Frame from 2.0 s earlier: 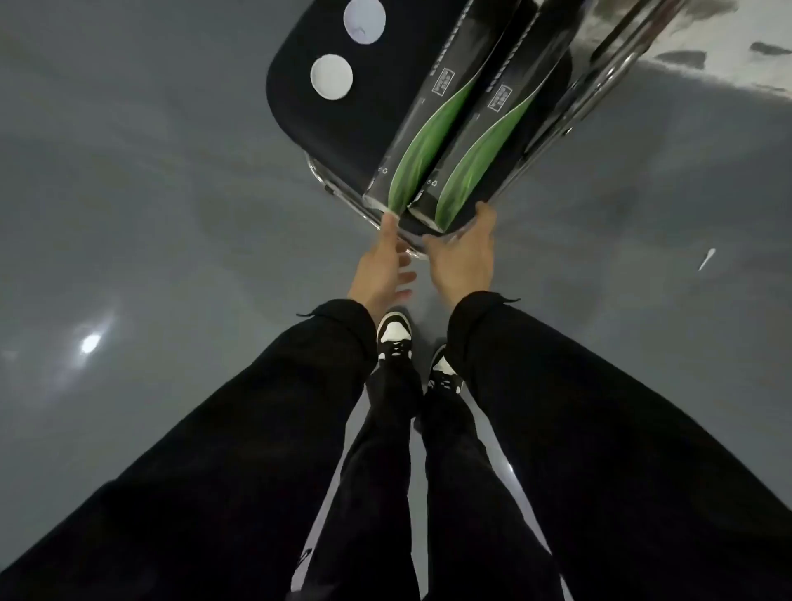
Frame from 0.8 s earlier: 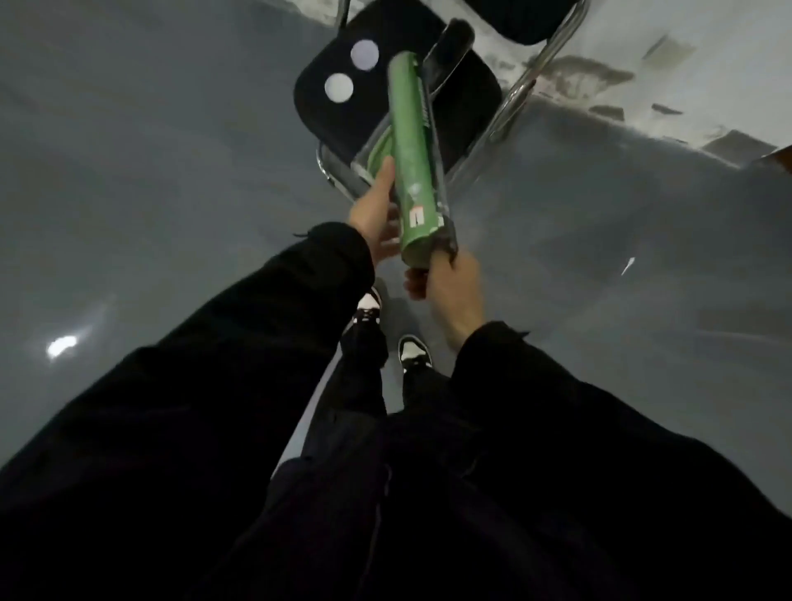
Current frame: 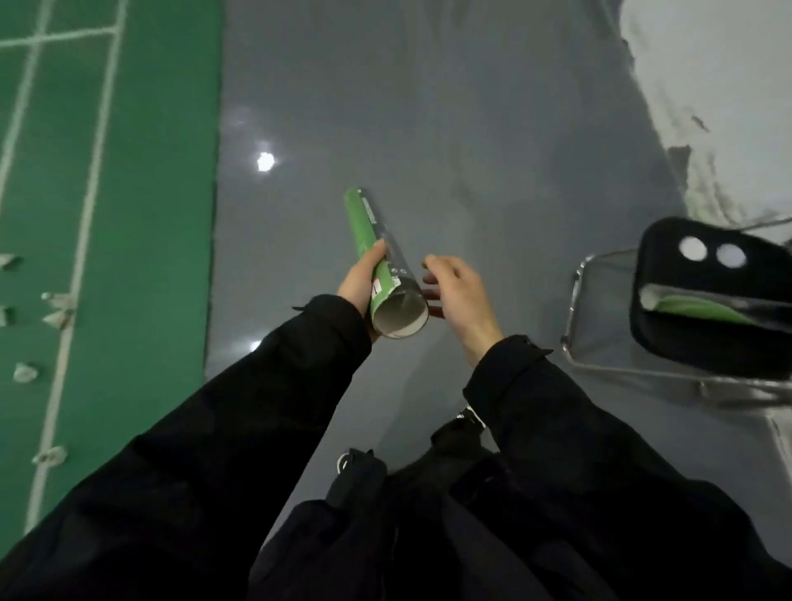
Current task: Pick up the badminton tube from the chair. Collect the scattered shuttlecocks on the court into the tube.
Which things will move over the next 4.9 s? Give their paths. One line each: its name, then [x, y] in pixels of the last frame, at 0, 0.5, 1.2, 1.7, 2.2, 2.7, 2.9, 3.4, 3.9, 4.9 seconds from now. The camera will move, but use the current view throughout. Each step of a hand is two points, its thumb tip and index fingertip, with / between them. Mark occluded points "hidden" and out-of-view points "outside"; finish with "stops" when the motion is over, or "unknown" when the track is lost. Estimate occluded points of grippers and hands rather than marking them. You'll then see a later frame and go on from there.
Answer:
green and black shuttlecock tube: [380, 258] outside outside outside outside outside outside outside outside outside
white shuttlecock: [51, 457] [51, 457] [51, 457] [51, 457] [51, 457] [51, 457] [51, 457] [40, 466] outside hidden
left hand: [391, 248]/[411, 275] [0, 363]/[77, 368] outside outside outside outside [6, 509]/outside [26, 509]/outside outside [5, 410]/outside
right hand: [428, 260]/[419, 272] outside/[38, 374] outside outside outside outside outside/[2, 476] [33, 467]/[31, 468] outside outside

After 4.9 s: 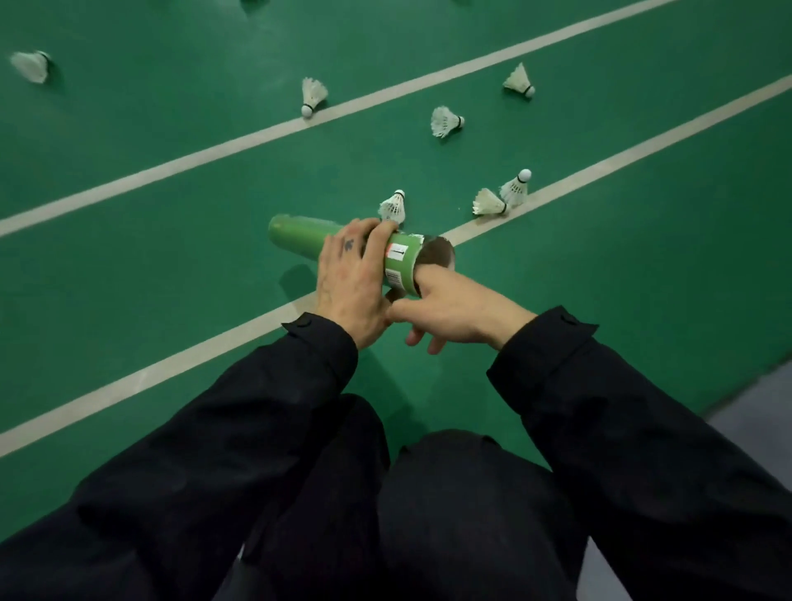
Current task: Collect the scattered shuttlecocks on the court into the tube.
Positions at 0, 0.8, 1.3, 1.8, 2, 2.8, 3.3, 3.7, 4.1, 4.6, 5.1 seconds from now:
green and black shuttlecock tube: [359, 250] [414, 229] [312, 210] [302, 208] [301, 204] [346, 177] [384, 143] [417, 124] [419, 111] [432, 102] [418, 103]
white shuttlecock: [392, 207] [392, 207] [392, 207] [391, 207] [407, 162] hidden hidden hidden hidden hidden hidden
white shuttlecock: [489, 203] [489, 203] [489, 203] [489, 203] [489, 203] [489, 203] [489, 203] [480, 206] [520, 107] hidden hidden
left hand: [392, 296]/[383, 230] [444, 274]/[442, 207] [355, 229]/[334, 185] [343, 236]/[326, 186] [342, 225]/[319, 179] [379, 211]/[370, 159] [415, 177]/[408, 131] [434, 162]/[443, 123] [440, 145]/[442, 98] [445, 149]/[459, 100] [434, 147]/[447, 93]
right hand: [389, 307]/[380, 277] [458, 272]/[447, 255] [413, 204]/[401, 204] [404, 206]/[398, 204] [420, 162]/[417, 149] [397, 214]/[375, 200] [469, 148]/[466, 147] [493, 212]/[482, 204] [520, 106]/[525, 106] [450, 150]/[447, 153] [438, 137]/[436, 129]

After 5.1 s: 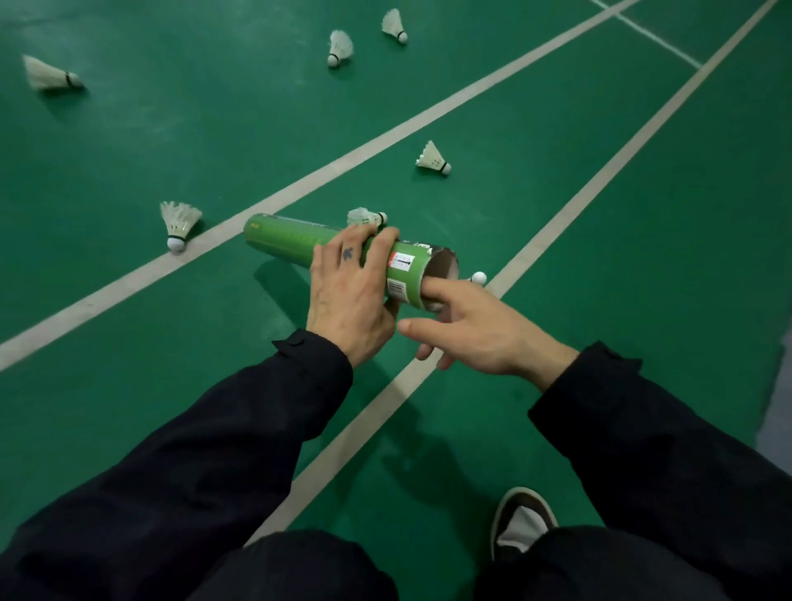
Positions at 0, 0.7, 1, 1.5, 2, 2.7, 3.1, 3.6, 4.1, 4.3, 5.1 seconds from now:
green and black shuttlecock tube: [349, 254] [366, 277] [378, 267] [388, 270] [405, 277] [352, 255] [234, 256] [66, 273] [50, 323] [74, 300] [130, 253]
white shuttlecock: [476, 280] [459, 293] [485, 247] [477, 250] hidden hidden hidden hidden hidden hidden hidden
white shuttlecock: [178, 224] [178, 224] [178, 224] [178, 224] [178, 224] [178, 224] [178, 224] [178, 224] [171, 225] [184, 250] hidden
left hand: [386, 307]/[387, 237] [395, 319]/[396, 260] [415, 299]/[400, 239] [434, 291]/[410, 234] [432, 318]/[429, 256] [390, 310]/[390, 243] [288, 289]/[262, 223] [149, 283]/[80, 223] [126, 347]/[59, 277] [143, 324]/[85, 262] [196, 293]/[159, 216]
right hand: [401, 319]/[389, 297] [466, 292]/[470, 285] [493, 271]/[507, 223] [472, 288]/[469, 257] [451, 345]/[446, 334] [414, 311]/[397, 291] [319, 293]/[304, 277] [213, 250]/[173, 244] [169, 228]/[156, 190] [187, 230]/[186, 226] [210, 278]/[189, 272]

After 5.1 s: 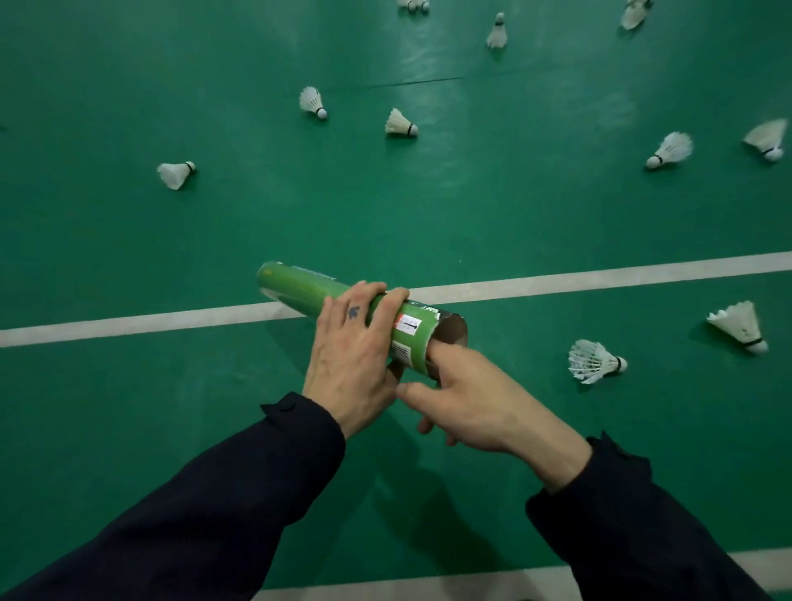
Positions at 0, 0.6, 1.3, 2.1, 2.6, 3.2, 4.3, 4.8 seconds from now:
green and black shuttlecock tube: [360, 315] [426, 329] [526, 305] [624, 281] [605, 225] [667, 247] [658, 212] [616, 205]
white shuttlecock: [595, 362] [595, 362] [701, 333] hidden hidden hidden hidden hidden
white shuttlecock: [739, 326] [739, 326] [739, 326] [739, 326] [739, 326] [754, 308] hidden hidden
left hand: [386, 371]/[398, 295] [456, 378]/[458, 304] [565, 347]/[565, 276] [647, 338]/[679, 265] [629, 278]/[654, 212] [688, 295]/[701, 234] [677, 260]/[698, 194] [624, 257]/[657, 188]
right hand: [402, 384]/[391, 361] [581, 350]/[574, 338] [705, 373]/[734, 358] [683, 346]/[701, 358] [773, 287]/[756, 279] [764, 327]/[741, 313] [734, 254]/[736, 248] [666, 245]/[644, 238]

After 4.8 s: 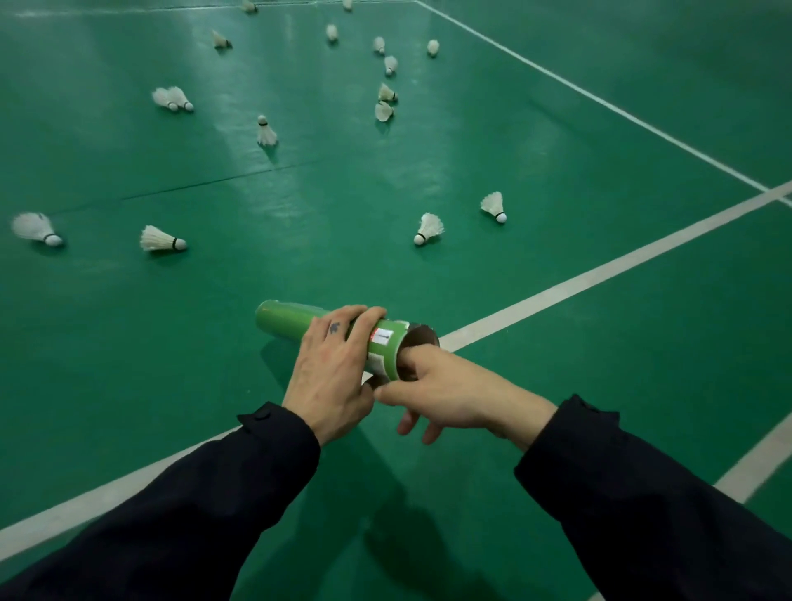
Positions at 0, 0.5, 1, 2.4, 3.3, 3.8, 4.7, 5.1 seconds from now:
green and black shuttlecock tube: [346, 337] [169, 291] outside outside outside outside outside outside
white shuttlecock: [161, 239] [161, 239] [161, 239] outside hidden hidden hidden hidden
left hand: [370, 386]/[376, 314] [218, 316]/[187, 259] [14, 257]/outside outside outside outside outside outside
right hand: [381, 388]/[369, 376] [221, 309]/[192, 296] [81, 206]/[60, 204] outside outside outside outside outside

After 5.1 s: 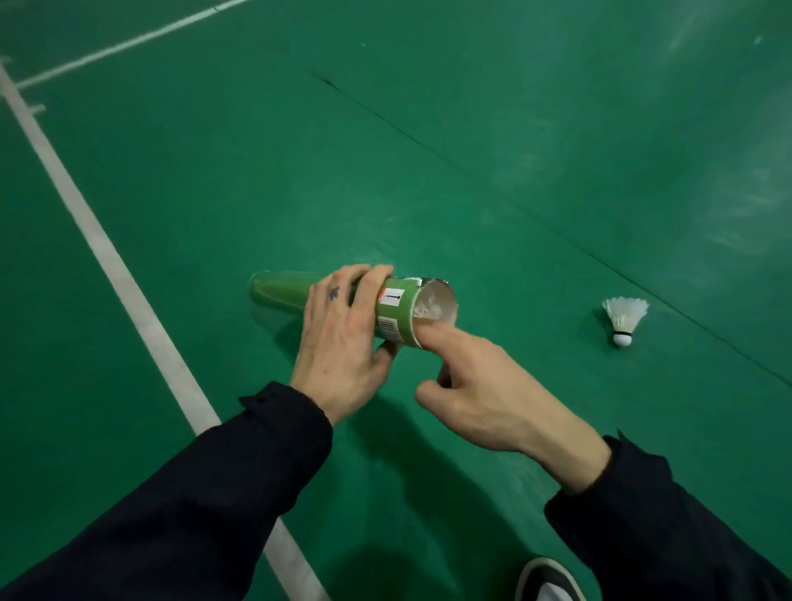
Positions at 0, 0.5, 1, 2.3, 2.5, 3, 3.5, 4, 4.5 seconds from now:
green and black shuttlecock tube: [351, 301] [471, 286] [542, 280] outside outside outside outside hidden hidden
left hand: [385, 346]/[381, 272] [500, 333]/[507, 260] [562, 327]/[573, 258] outside outside outside unknown
right hand: [420, 383]/[393, 352] [602, 331]/[584, 320] [647, 331]/[640, 316] outside outside outside unknown

